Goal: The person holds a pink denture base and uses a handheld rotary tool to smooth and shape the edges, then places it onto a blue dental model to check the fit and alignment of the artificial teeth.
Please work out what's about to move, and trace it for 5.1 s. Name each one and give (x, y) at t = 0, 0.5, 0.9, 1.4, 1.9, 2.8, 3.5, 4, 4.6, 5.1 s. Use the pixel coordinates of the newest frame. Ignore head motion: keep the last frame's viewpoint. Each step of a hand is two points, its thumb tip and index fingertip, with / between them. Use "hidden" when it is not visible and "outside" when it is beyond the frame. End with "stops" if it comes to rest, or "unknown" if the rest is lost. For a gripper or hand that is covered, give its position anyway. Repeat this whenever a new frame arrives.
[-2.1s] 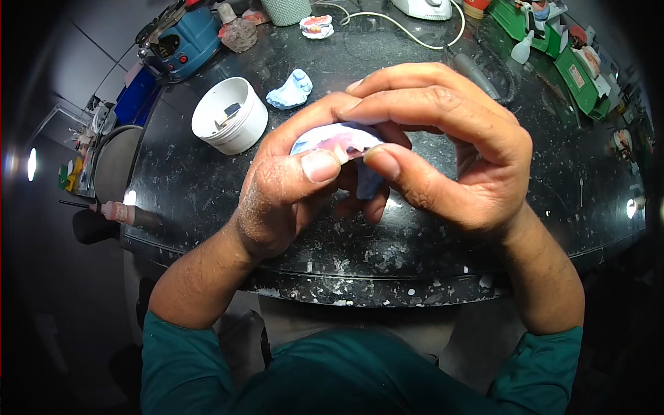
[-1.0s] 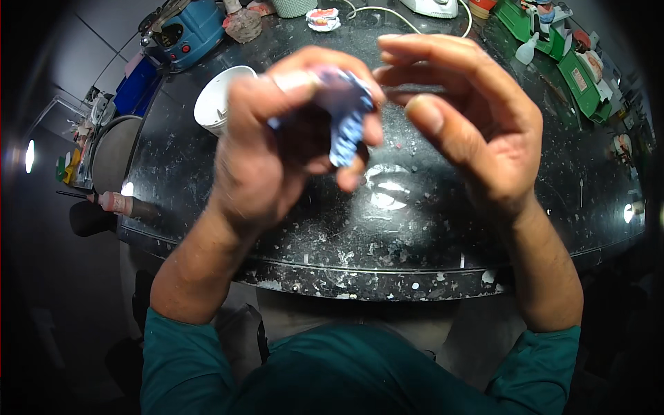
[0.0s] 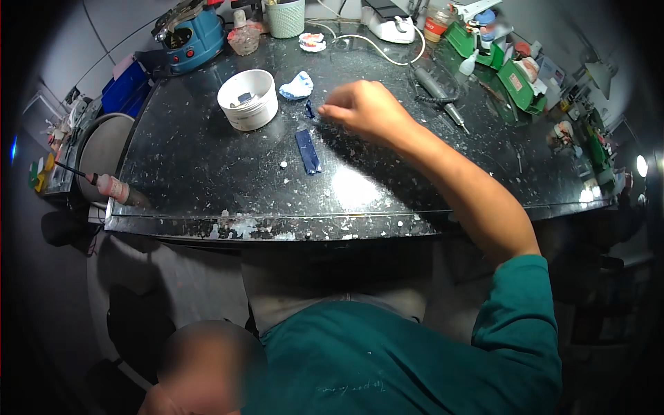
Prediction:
light blue dental model: (328, 83) (328, 80) (328, 77) (331, 87) (329, 89) (324, 93) (351, 110) (353, 117) (332, 101) (330, 94)
pink partial denture: (369, 103) (362, 123) (362, 123) (362, 123) (362, 123) (362, 123) hidden hidden hidden (355, 125)
small dark blue articulating paper: (309, 109) (351, 80) (373, 72) (366, 87) (367, 91) (361, 92) (360, 96) (357, 95) (336, 86) (332, 77)
right hand: (320, 112)/(328, 108) (359, 83)/(360, 79) (386, 73)/(376, 70) (379, 92)/(372, 79) (379, 97)/(373, 87) (371, 93)/(370, 88) (376, 88)/(367, 85) (373, 92)/(366, 89) (363, 130)/(357, 113) (355, 132)/(349, 118)

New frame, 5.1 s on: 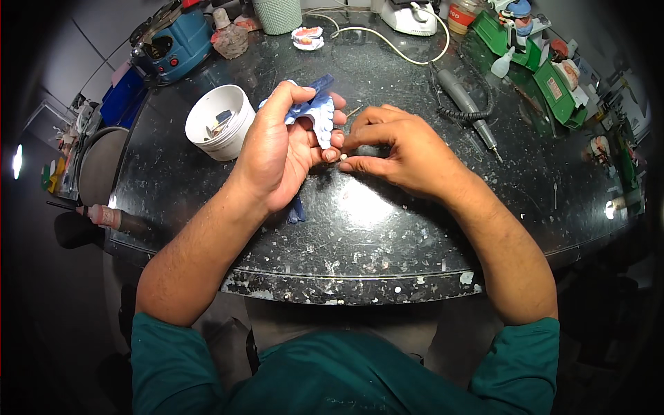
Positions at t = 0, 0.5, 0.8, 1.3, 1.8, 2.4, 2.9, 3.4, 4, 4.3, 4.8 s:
light blue dental model: (314, 114) (344, 153) (344, 147) (337, 137) (338, 155) (333, 138) (325, 150) (329, 143) (373, 123) stops
pink partial denture: (347, 157) (342, 123) (344, 117) (340, 119) (336, 124) (341, 115) (325, 126) (335, 122) (347, 96) stops
small dark blue articulating paper: (317, 89) (330, 102) (338, 110) hidden hidden (359, 112) (333, 128) (348, 106) (369, 87) stops
left hand: (305, 89)/(339, 101) (337, 106)/(369, 124) (330, 112)/(367, 122) (309, 102)/(370, 118) (336, 126)/(375, 124) (296, 113)/(361, 97) (297, 125)/(361, 87) (321, 101)/(363, 102) (348, 107)/(354, 91) stops
right hand: (351, 160)/(343, 142) (357, 134)/(350, 109) (359, 130)/(353, 109) (363, 130)/(358, 110) (362, 145)/(359, 124) (360, 137)/(348, 82) (348, 142)/(338, 126) (352, 127)/(346, 107) (373, 103)/(360, 94) (374, 102)/(356, 88) (373, 104)/(358, 88)

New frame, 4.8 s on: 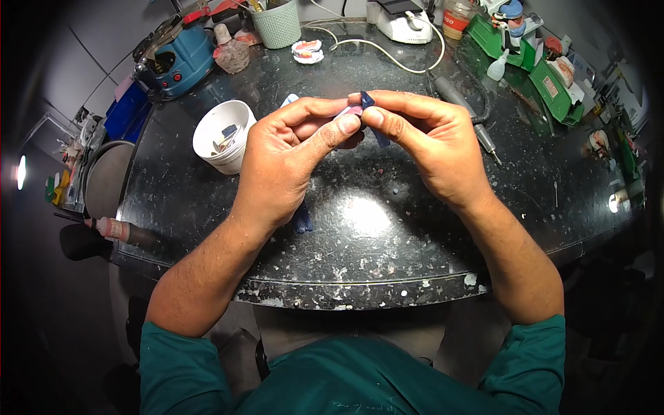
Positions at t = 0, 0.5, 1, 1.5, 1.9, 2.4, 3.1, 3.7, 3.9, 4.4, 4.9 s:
light blue dental model: (378, 135) (363, 146) (345, 95) (305, 145) (305, 151) (307, 152) (309, 165) (301, 160) (304, 162) (305, 159) (305, 165)
pink partial denture: (351, 112) (358, 131) (353, 118) (318, 166) (321, 170) (321, 170) (321, 182) (314, 177) (320, 179) stops
small dark blue articulating paper: (366, 101) (360, 108) (342, 105) (306, 165) (311, 169) (312, 169) (313, 185) (307, 184) (304, 184) (307, 181) (307, 189)
left hand: (349, 122)/(355, 103) (335, 113)/(367, 123) (335, 109)/(356, 95) (291, 90)/(304, 126) (297, 97)/(310, 131) (301, 106)/(309, 135) (301, 105)/(312, 139) (298, 95)/(311, 131) (299, 96)/(310, 136) stops
right hand: (375, 116)/(361, 101) (373, 120)/(381, 85) (361, 138)/(367, 114) (332, 180)/(325, 153) (336, 183)/(320, 160) (338, 179)/(326, 159) (338, 193)/(333, 179) (333, 191)/(321, 174) (335, 190)/(325, 170) (342, 190)/(327, 171) (341, 197)/(327, 177)

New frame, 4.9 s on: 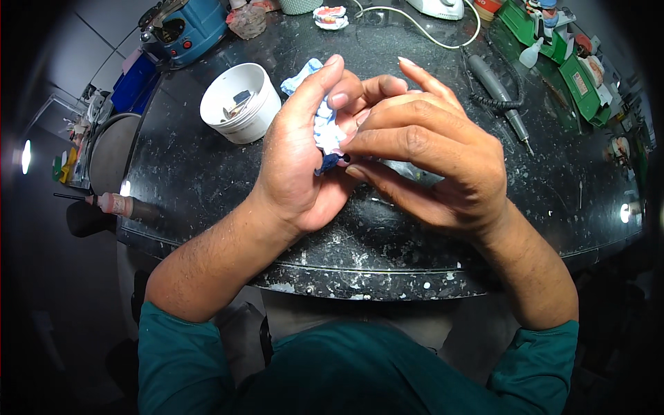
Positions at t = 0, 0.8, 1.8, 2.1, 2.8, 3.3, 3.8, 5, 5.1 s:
light blue dental model: (328, 135) (328, 144) (408, 80) (391, 102) (388, 112) (382, 112) (384, 115) (397, 114) (396, 114)
pink partial denture: (343, 156) (339, 159) (385, 86) (380, 86) (382, 95) stops
small dark blue articulating paper: (329, 163) (334, 175) (384, 70) (382, 71) (388, 81) (389, 80) (392, 80) stops
left hand: (330, 55)/(341, 100) (321, 62)/(339, 105) (368, 76)/(416, 72) (369, 85)/(405, 85) (372, 97)/(408, 96) (371, 96)/(406, 97) (376, 103)/(410, 94) stops
right hand: (369, 175)/(356, 150) (364, 176)/(362, 166) (394, 108)/(412, 75) (412, 91)/(405, 59) (405, 103)/(400, 78) (407, 99)/(402, 78) (405, 107)/(400, 85) (402, 112)/(407, 93) (402, 112)/(408, 93)

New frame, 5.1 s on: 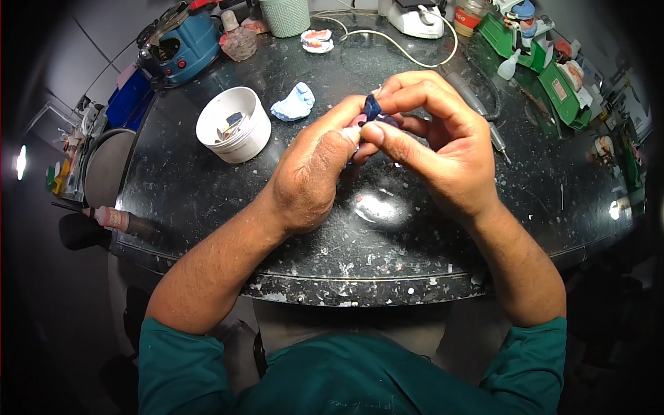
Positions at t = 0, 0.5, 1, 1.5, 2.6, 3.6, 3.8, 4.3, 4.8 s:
light blue dental model: (373, 135) (372, 138) (370, 142) (372, 142) (355, 165) (355, 164) (355, 150) (356, 155) (354, 166)
pink partial denture: (360, 121) (360, 122) (361, 124) (361, 120) (350, 143) (358, 141) (357, 133) (358, 137) (385, 92)
small dark blue articulating paper: (372, 107) (372, 106) (373, 107) (375, 104) hidden (363, 156) (369, 131) (370, 136) (370, 155)
left hand: (357, 125)/(388, 120) (356, 124)/(386, 130) (360, 125)/(388, 117) (338, 116)/(389, 120) (334, 102)/(374, 143) (349, 100)/(377, 119) (324, 89)/(366, 124) (328, 93)/(370, 128) (343, 97)/(359, 150)
right hand: (378, 133)/(383, 116) (378, 131)/(383, 115) (377, 132)/(385, 116) (380, 122)/(381, 112) (371, 153)/(370, 138) (369, 151)/(370, 136) (382, 138)/(378, 119) (372, 146)/(366, 127) (397, 105)/(394, 85)

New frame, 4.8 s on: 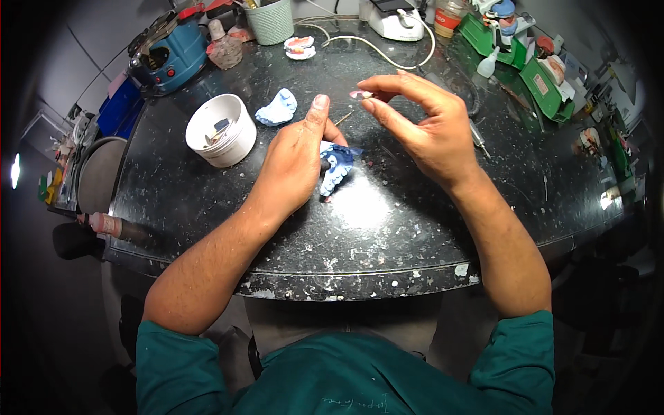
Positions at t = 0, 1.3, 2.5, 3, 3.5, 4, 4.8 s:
light blue dental model: (335, 166) (317, 157) stops
pink partial denture: (361, 94) (333, 108) (337, 93) (350, 102) (353, 122) (344, 104) (344, 116)
gray handheld rotary tool: (459, 109) (449, 104) (467, 153) (447, 162) (446, 172) (449, 205) (436, 203)
left hand: (322, 101)/(340, 151) (333, 125)/(341, 86) (306, 96)/(339, 65) (325, 100)/(353, 86) (360, 151)/(350, 98) (345, 139)/(340, 82) (345, 149)/(336, 93)
right hand: (373, 106)/(370, 87) (446, 119)/(479, 118) (412, 121)/(435, 64) (372, 118)/(389, 59) (374, 123)/(402, 88) (393, 204)/(432, 135) (372, 201)/(413, 138)

